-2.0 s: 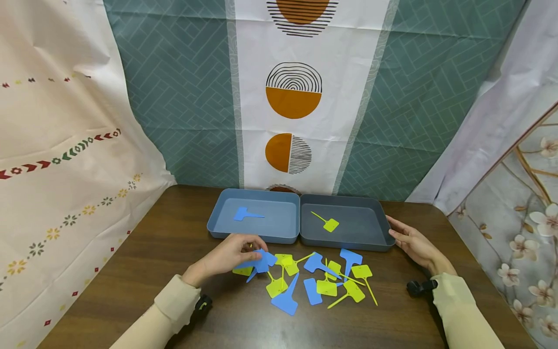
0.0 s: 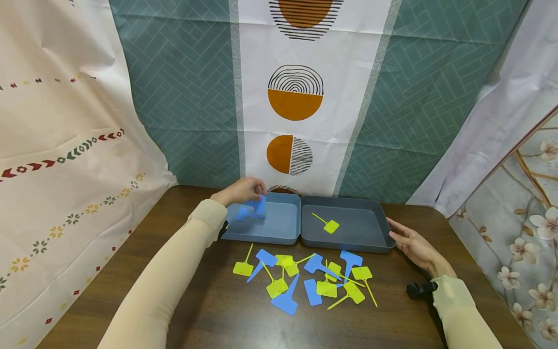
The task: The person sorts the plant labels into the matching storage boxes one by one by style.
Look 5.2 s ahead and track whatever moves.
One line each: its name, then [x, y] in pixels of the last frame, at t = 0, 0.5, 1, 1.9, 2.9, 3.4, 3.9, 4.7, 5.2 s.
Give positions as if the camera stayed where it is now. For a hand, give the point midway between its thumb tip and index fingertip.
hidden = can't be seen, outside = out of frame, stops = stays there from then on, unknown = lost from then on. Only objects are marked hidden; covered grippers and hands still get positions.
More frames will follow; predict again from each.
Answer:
left hand: [260, 198] [265, 198] [265, 198] [250, 218] [240, 253] [245, 269] [244, 270] [246, 265] [248, 258]

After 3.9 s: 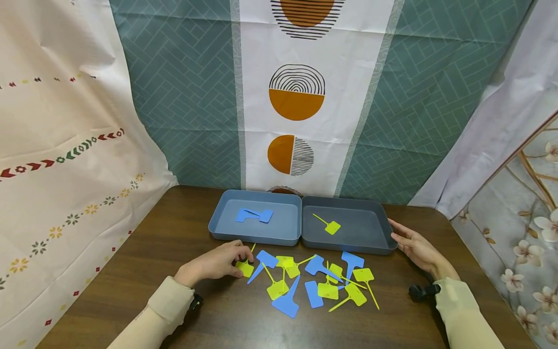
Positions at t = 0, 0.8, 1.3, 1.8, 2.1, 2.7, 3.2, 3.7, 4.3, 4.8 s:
yellow-green plant label: [246, 269] [246, 267] [249, 261] [252, 260] [260, 257] [280, 234] [298, 217] [309, 208] [324, 211] [331, 213]
left hand: [244, 271] [246, 266] [249, 259] [252, 259] [259, 256] [281, 232] [298, 213] [310, 203] [324, 205] [331, 207]

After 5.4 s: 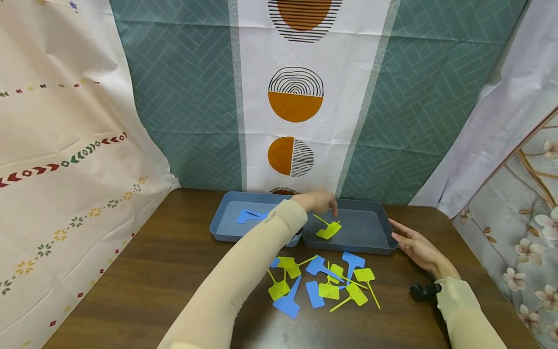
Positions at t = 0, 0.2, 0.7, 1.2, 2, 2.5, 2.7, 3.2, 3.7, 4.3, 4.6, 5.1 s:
yellow-green plant label: [279, 290] [279, 290] [279, 290] [279, 290] [279, 290] [279, 290] [279, 290] [279, 290] [279, 288] [274, 282] stops
left hand: [330, 212] [332, 208] [326, 207] [313, 217] [284, 246] [277, 262] [276, 268] [275, 285] [276, 288] [275, 286] [275, 286] [276, 279]

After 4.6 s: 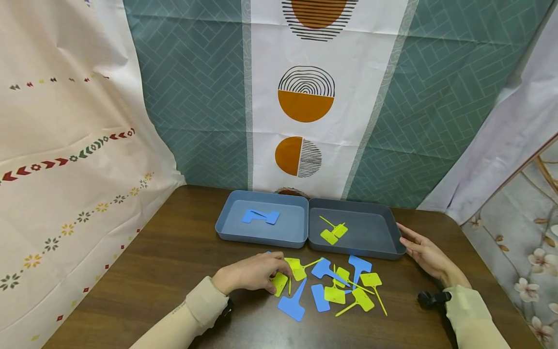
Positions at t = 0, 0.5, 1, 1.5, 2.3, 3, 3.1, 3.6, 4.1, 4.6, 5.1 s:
yellow-green plant label: [279, 283] [278, 280] [283, 272] [286, 269] [303, 243] [331, 214] [336, 211] [347, 211] [353, 214] [344, 234] [344, 234]
left hand: [281, 288] [282, 282] [287, 269] [289, 267] [308, 240] [336, 209] [341, 207] [351, 207] [357, 209] [355, 209] [351, 210]

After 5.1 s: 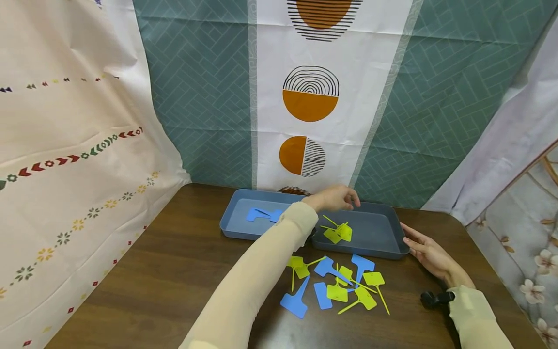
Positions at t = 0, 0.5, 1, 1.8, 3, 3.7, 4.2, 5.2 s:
blue T-shaped plant label: [278, 259] [278, 259] [278, 259] [278, 259] [276, 262] [272, 266] [269, 264] [267, 264]
left hand: [354, 209] [341, 210] [310, 217] [284, 248] [277, 270] [273, 271] [271, 272] [268, 267]

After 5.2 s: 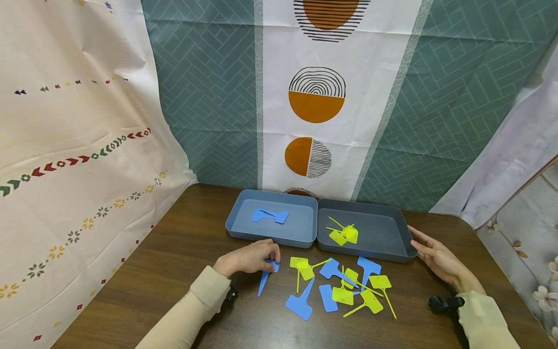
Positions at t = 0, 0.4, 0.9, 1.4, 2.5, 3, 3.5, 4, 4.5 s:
blue T-shaped plant label: [272, 266] [270, 265] [269, 264] [273, 258] [272, 234] [272, 209] [275, 196] [279, 197] [280, 218]
left hand: [273, 268] [268, 270] [266, 273] [273, 261] [273, 233] [270, 209] [272, 193] [276, 195] [278, 198]

